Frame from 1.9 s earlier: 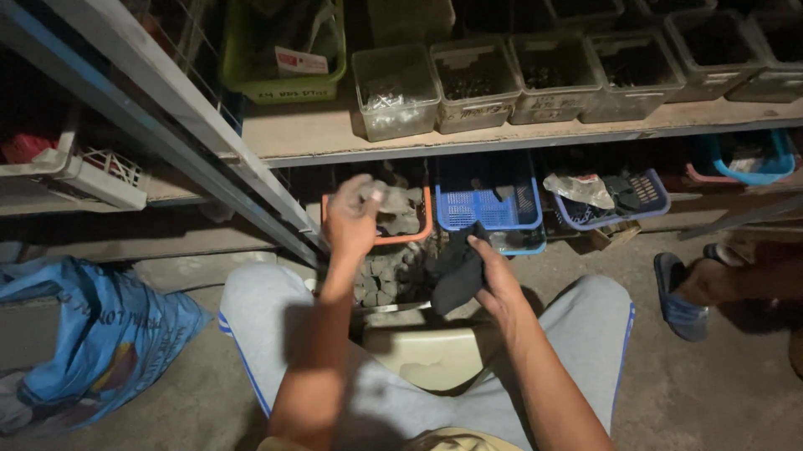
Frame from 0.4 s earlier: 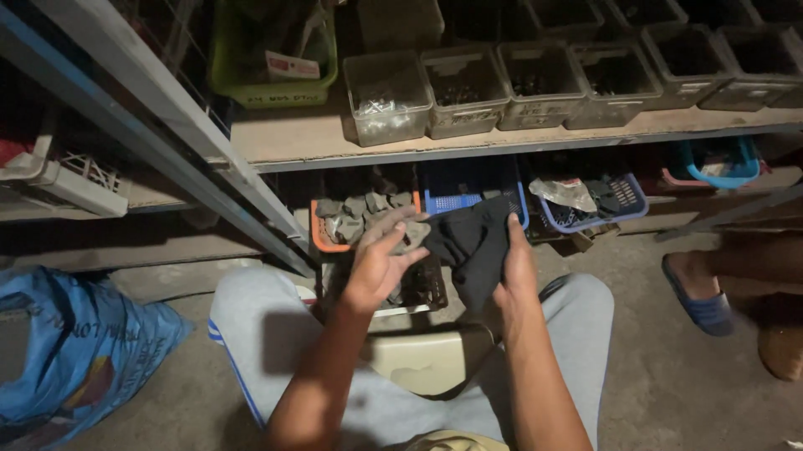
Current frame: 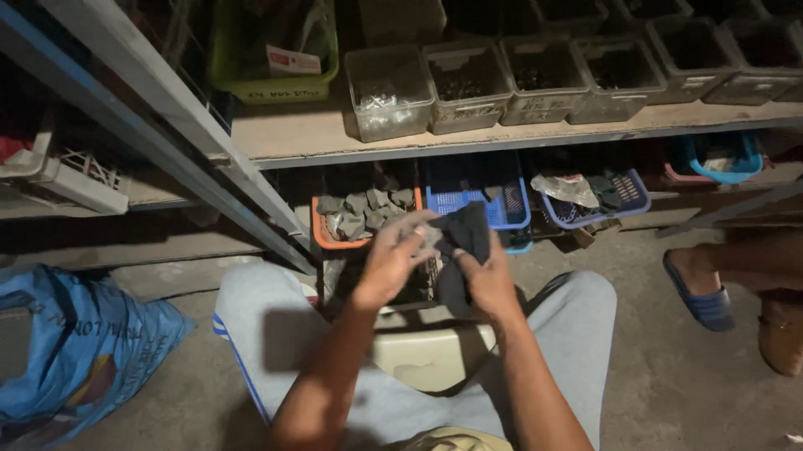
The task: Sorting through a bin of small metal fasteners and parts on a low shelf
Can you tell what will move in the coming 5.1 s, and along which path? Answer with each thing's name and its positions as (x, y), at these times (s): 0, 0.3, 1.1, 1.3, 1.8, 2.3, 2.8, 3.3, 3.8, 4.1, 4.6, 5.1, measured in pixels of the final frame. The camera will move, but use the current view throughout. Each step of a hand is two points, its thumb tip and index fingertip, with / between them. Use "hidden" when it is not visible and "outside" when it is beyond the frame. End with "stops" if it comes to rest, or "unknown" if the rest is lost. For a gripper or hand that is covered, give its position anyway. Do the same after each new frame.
black cloth: (462, 248) (453, 254) (462, 226) (442, 236) (437, 243) (450, 235) (464, 221) (451, 238) (458, 236) (462, 232) (468, 233) (460, 240)
left hand: (424, 227)/(435, 210) (438, 235)/(452, 218) (432, 230)/(442, 210) (407, 215)/(429, 201) (406, 214)/(428, 210) (404, 213)/(435, 210) (410, 213)/(440, 207) (409, 212)/(441, 209) (420, 214)/(440, 200) (417, 213)/(444, 201) (429, 225)/(439, 214) (426, 223)/(443, 209)
right hand: (454, 254)/(468, 226) (451, 275)/(456, 238) (446, 229)/(473, 202) (428, 242)/(444, 208) (421, 245)/(431, 225) (436, 225)/(451, 216) (452, 211)/(463, 203) (439, 230)/(452, 217) (442, 229)/(458, 214) (450, 226)/(466, 211) (460, 231)/(475, 202) (447, 235)/(462, 220)

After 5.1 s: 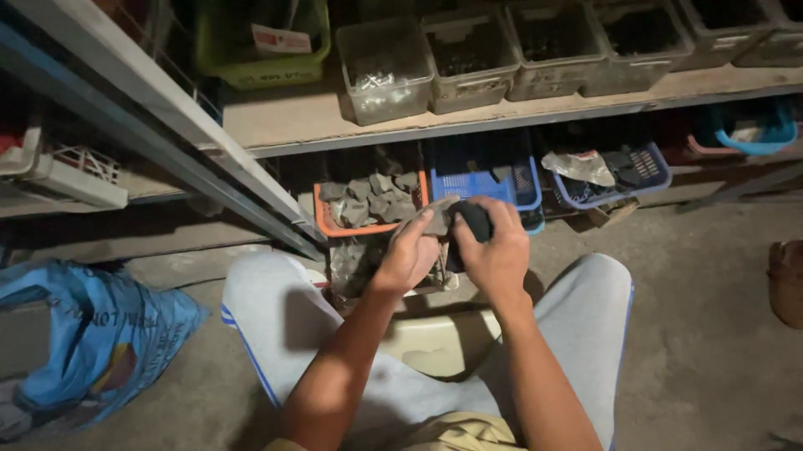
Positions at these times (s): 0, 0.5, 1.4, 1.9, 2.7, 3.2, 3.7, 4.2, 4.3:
black cloth: (469, 225) (453, 232) (466, 229) (498, 216) (469, 234) (474, 233) (493, 227) (488, 227) (466, 238)
left hand: (434, 208)/(452, 193) (427, 201)/(451, 184) (445, 210)/(459, 191) (423, 199)/(448, 191) (433, 183)/(450, 206) (436, 212)/(454, 194) (440, 218)/(459, 192) (446, 220)/(455, 193) (441, 212)/(447, 186)
right hand: (456, 221)/(471, 205) (439, 235)/(450, 218) (454, 230)/(466, 217) (488, 204)/(500, 190) (452, 232)/(462, 213) (457, 229)/(471, 212) (484, 217)/(501, 203) (471, 223)/(489, 206) (447, 240)/(462, 222)

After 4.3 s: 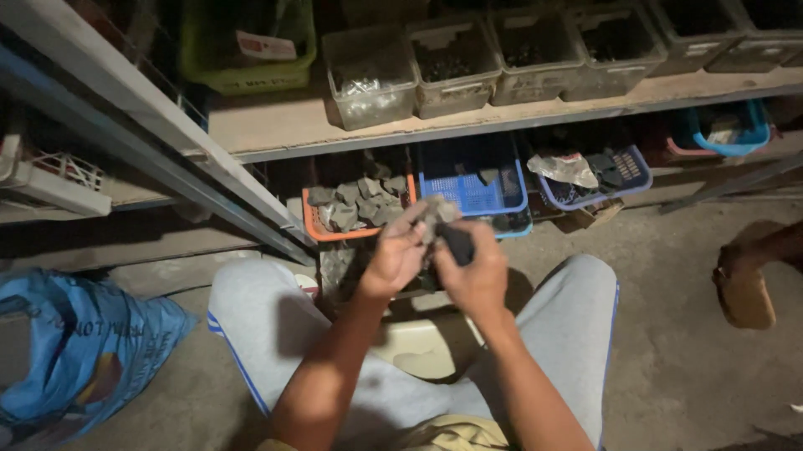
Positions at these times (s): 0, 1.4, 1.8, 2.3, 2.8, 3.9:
black cloth: (455, 244) (485, 227) (472, 232) (461, 239) (448, 249) (471, 240)
flat grey metal part: (435, 218) (452, 232) (442, 229) (439, 223) (439, 221) (446, 223)
left hand: (430, 219)/(435, 194) (446, 232)/(455, 207) (434, 225)/(448, 204) stops
right hand: (437, 246)/(451, 228) (479, 216)/(486, 201) (459, 227)/(467, 213) (449, 236)/(456, 221) (435, 242)/(444, 229) (457, 232)/(465, 222)

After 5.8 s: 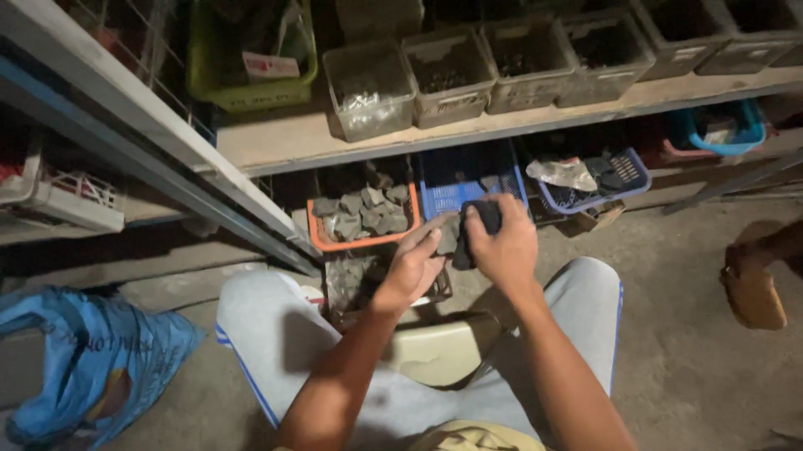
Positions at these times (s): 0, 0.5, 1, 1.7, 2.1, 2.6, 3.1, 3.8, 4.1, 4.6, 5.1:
black cloth: (478, 225) (451, 243) (473, 225) (464, 232) (461, 234) (442, 243) (440, 244) (439, 238) (426, 254) (440, 245) (437, 255)
flat grey metal part: (447, 233) (432, 225) (441, 230) (432, 231) (432, 234) (424, 231) (420, 231) (416, 230) (411, 233) (421, 235) (418, 237)
left hand: (441, 228)/(453, 212) (426, 222)/(439, 207) (430, 227)/(446, 209) (429, 217)/(443, 202) (419, 222)/(440, 212) (412, 211)/(431, 207) (409, 215)/(423, 209) (408, 210)/(422, 208) (397, 214)/(416, 217) (413, 215)/(427, 220) (402, 215)/(423, 221)
right hand: (471, 217)/(483, 203) (435, 247)/(445, 227) (463, 217)/(478, 204) (454, 221)/(468, 208) (452, 226)/(465, 217) (427, 241)/(438, 229) (428, 234)/(440, 224) (427, 227)/(436, 219) (412, 251)/(419, 238) (426, 239)/(435, 228) (423, 252)/(432, 238)

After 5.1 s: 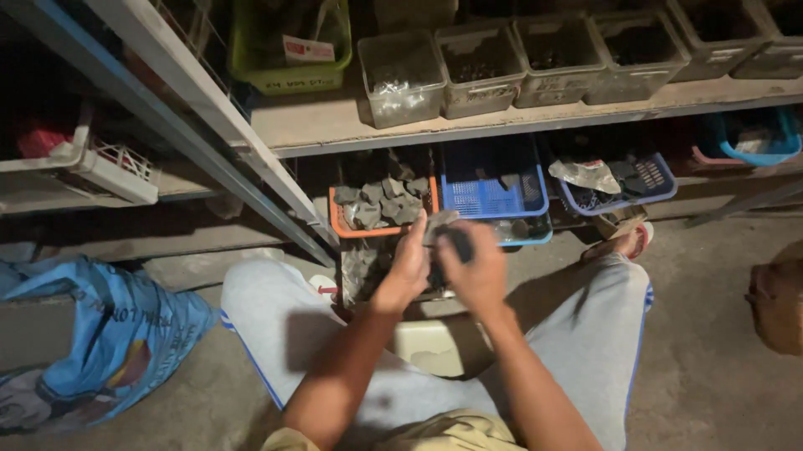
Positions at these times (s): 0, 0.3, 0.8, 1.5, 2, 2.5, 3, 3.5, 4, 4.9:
black cloth: (455, 244) (457, 245) (468, 234) (459, 245) (463, 244) (462, 239) (474, 234) (452, 242) (470, 232) (471, 249)
left hand: (422, 204)/(443, 211) (423, 212)/(454, 210) (426, 211)/(451, 205) (433, 210)/(447, 213) (434, 212)/(455, 212) (438, 208)/(450, 209) (439, 214)/(459, 214) (436, 209)/(445, 212) (432, 215)/(449, 218) (421, 202)/(434, 197)
right hand: (441, 241)/(451, 227) (444, 243)/(456, 227) (457, 228)/(468, 215) (449, 237)/(458, 227) (455, 233)/(462, 225) (448, 235)/(452, 223) (471, 222)/(480, 213) (440, 235)/(452, 224) (465, 222)/(475, 215) (457, 246)/(464, 232)

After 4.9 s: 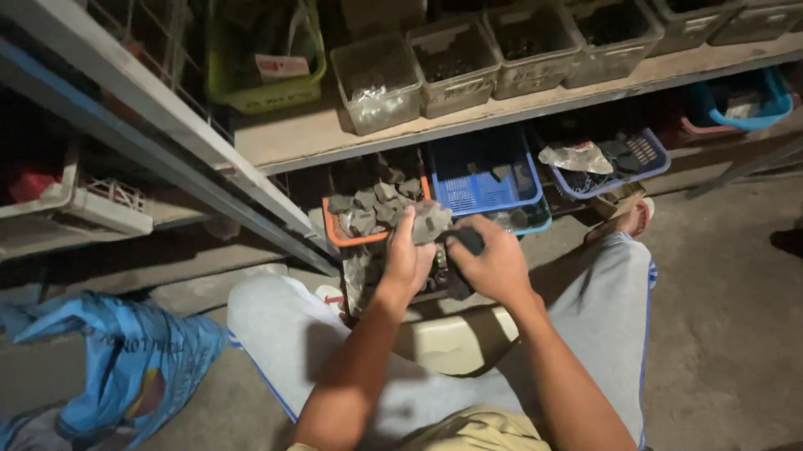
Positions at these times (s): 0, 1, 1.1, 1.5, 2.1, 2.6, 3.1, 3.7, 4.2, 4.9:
black cloth: (463, 248) (473, 240) (479, 235) (461, 246) (471, 232) (451, 241) (449, 240) (453, 249) (445, 238) (453, 228)
left hand: (410, 206)/(423, 199) (418, 205)/(437, 198) (421, 206)/(435, 200) (427, 210)/(442, 200) (425, 208)/(452, 203) (414, 213)/(437, 209) (412, 211)/(435, 208) (389, 201)/(417, 196) (410, 205)/(425, 203) (413, 205)/(434, 201)
right hand: (449, 246)/(454, 231) (459, 236)/(465, 225) (470, 225)/(478, 213) (450, 239)/(457, 226) (461, 225)/(467, 213) (436, 238)/(440, 227) (438, 243)/(446, 227) (440, 251)/(445, 239) (431, 235)/(440, 224) (441, 221)/(450, 211)

